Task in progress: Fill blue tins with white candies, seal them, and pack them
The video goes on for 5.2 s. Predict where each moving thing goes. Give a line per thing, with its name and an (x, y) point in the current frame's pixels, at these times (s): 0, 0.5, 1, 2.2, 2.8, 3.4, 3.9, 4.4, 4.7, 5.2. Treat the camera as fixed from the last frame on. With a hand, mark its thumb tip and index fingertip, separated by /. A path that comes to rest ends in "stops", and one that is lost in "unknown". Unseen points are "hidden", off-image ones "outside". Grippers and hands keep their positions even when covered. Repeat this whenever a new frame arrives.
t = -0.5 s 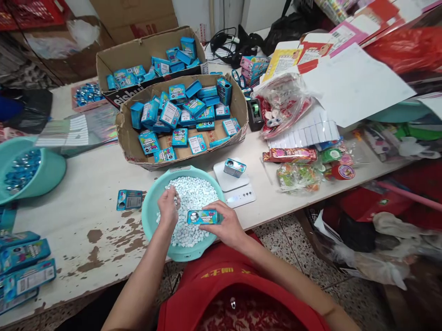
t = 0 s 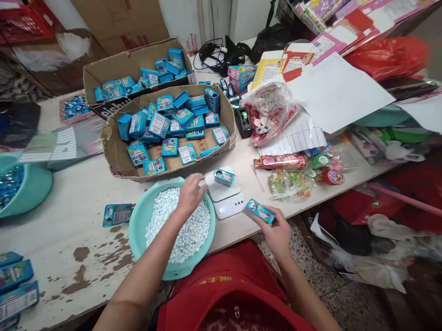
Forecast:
blue candy tin: (260, 212) (267, 202) (267, 202) (267, 202) (232, 184) (225, 182) (225, 182) (224, 181) (201, 203) (192, 209)
blue candy tin: (224, 177) (226, 202) (205, 218) (184, 218) (139, 239) (107, 253) stops
left hand: (206, 185)/(206, 178) (224, 205)/(221, 191) (173, 197)/(182, 203) (180, 231)/(177, 214) unknown
right hand: (255, 215)/(261, 207) (231, 212)/(242, 192) (200, 228)/(205, 214) (206, 226)/(213, 205) (232, 188)/(238, 181) (263, 201)/(266, 197) (260, 202)/(264, 198) (223, 185)/(229, 175) (200, 208)/(202, 195) (189, 216)/(190, 203)

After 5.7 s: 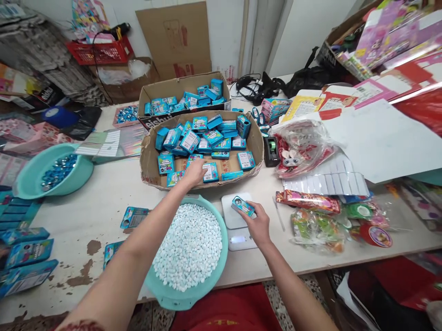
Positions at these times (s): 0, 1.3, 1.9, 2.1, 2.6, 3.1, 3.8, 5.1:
blue candy tin: (210, 172) (203, 288) (196, 251) (193, 247) (192, 247) (194, 248) (199, 246) (194, 251)
left hand: (205, 172)/(206, 166) (200, 230)/(197, 226) (171, 229)/(173, 227) (166, 227)/(166, 227) (168, 224)/(169, 231) (167, 223)/(171, 227) (177, 230)/(183, 246) (169, 230)/(169, 233)
right hand: (241, 209)/(246, 202) (196, 301)/(204, 277) (188, 258)/(191, 247) (185, 257)/(186, 245) (182, 257)/(186, 243) (184, 255)/(187, 242) (189, 255)/(192, 243) (187, 258)/(189, 246)

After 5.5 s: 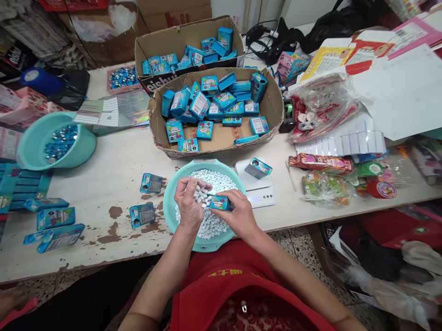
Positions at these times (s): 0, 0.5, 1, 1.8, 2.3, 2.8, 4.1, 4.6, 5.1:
blue candy tin: (258, 168) (258, 168) (258, 168) (263, 167) (160, 158) (130, 181) stops
blue candy tin: (219, 202) (220, 204) (223, 204) (279, 232) (263, 179) (259, 176) (251, 178) (258, 174) (144, 170)
left hand: (195, 179)/(196, 184) (201, 176)/(201, 183) (210, 174)/(208, 183) (256, 171)/(264, 160) (163, 163)/(146, 156) (131, 178)/(121, 179) (225, 163)/(233, 162) (220, 172)/(218, 163) (151, 170)/(131, 169)
right hand: (212, 210)/(215, 197) (215, 209)/(217, 196) (218, 210)/(222, 198) (278, 237)/(282, 225) (261, 181)/(266, 174) (294, 189)/(301, 183) (251, 178)/(251, 171) (249, 176)/(255, 164) (238, 139)/(237, 127)

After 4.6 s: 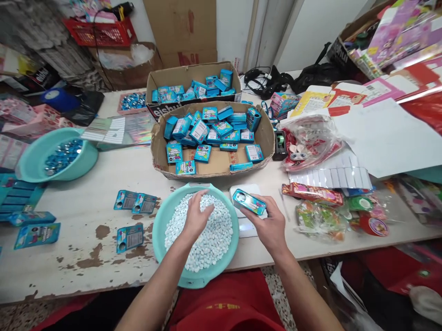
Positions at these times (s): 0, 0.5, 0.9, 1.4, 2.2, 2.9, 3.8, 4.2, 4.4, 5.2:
blue candy tin: (249, 203) (140, 190) (153, 186) stops
blue candy tin: (241, 166) (238, 166) (234, 152) (268, 200) (298, 243) (240, 226) (278, 239) (274, 242) (248, 247) (216, 232)
left hand: (213, 199)/(212, 189) (146, 191)/(127, 189) (153, 188)/(150, 191) (192, 206)/(189, 199) (197, 205)/(200, 206) (193, 210)/(195, 211) (197, 210)/(199, 211) (198, 210)/(199, 212) (197, 210)/(197, 212) (199, 203)/(196, 207)
right hand: (241, 206)/(246, 194) (233, 164)/(234, 152) (235, 160)/(234, 154) (275, 204)/(274, 201) (301, 247)/(303, 242) (249, 221)/(246, 219) (260, 217)/(259, 222) (260, 220)/(254, 225) (259, 227)/(246, 223) (208, 238)/(213, 227)

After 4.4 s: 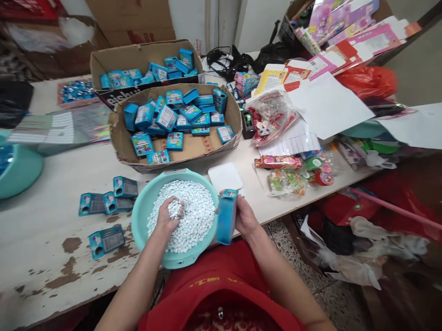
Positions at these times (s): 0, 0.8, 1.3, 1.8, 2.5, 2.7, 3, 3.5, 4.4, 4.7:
blue candy tin: (227, 216) (194, 213) (195, 210) (198, 212) (200, 210) (198, 211) (200, 207) (192, 218) (194, 215) (196, 212)
left hand: (176, 198)/(176, 200) (172, 186)/(171, 191) (176, 186)/(174, 191) (173, 186)/(180, 196) (174, 181)/(175, 184) (197, 193)/(198, 190) (191, 199)/(187, 203) (162, 195)/(163, 198) (169, 188)/(171, 195) (171, 186)/(172, 194)
right hand: (231, 194)/(222, 195) (188, 219)/(191, 207) (190, 218)/(193, 205) (191, 218)/(195, 205) (199, 219)/(203, 205) (200, 219)/(204, 204) (202, 215)/(207, 201) (186, 222)/(188, 211) (189, 218)/(192, 208) (191, 217)/(193, 207)

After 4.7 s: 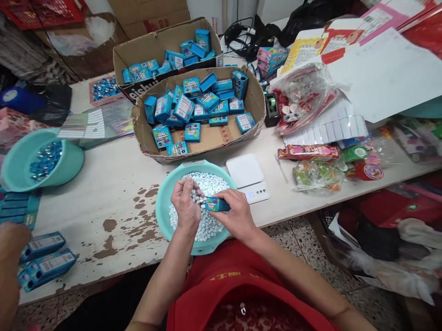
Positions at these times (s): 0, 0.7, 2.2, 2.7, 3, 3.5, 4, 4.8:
blue candy tin: (216, 204) (212, 201) (248, 165) stops
blue candy tin: (177, 149) (177, 149) (177, 149) (195, 143) (202, 158) (222, 203) (243, 203) (213, 210)
left hand: (191, 177)/(192, 185) (185, 175)/(187, 182) (153, 135)/(157, 132) (201, 144)/(188, 137) unknown
right hand: (210, 208)/(212, 198) (211, 207)/(215, 195) (250, 183)/(254, 173) (244, 208)/(242, 204) (248, 210)/(246, 207) (230, 216)/(242, 192) (246, 204)/(253, 192) (210, 214)/(210, 204)

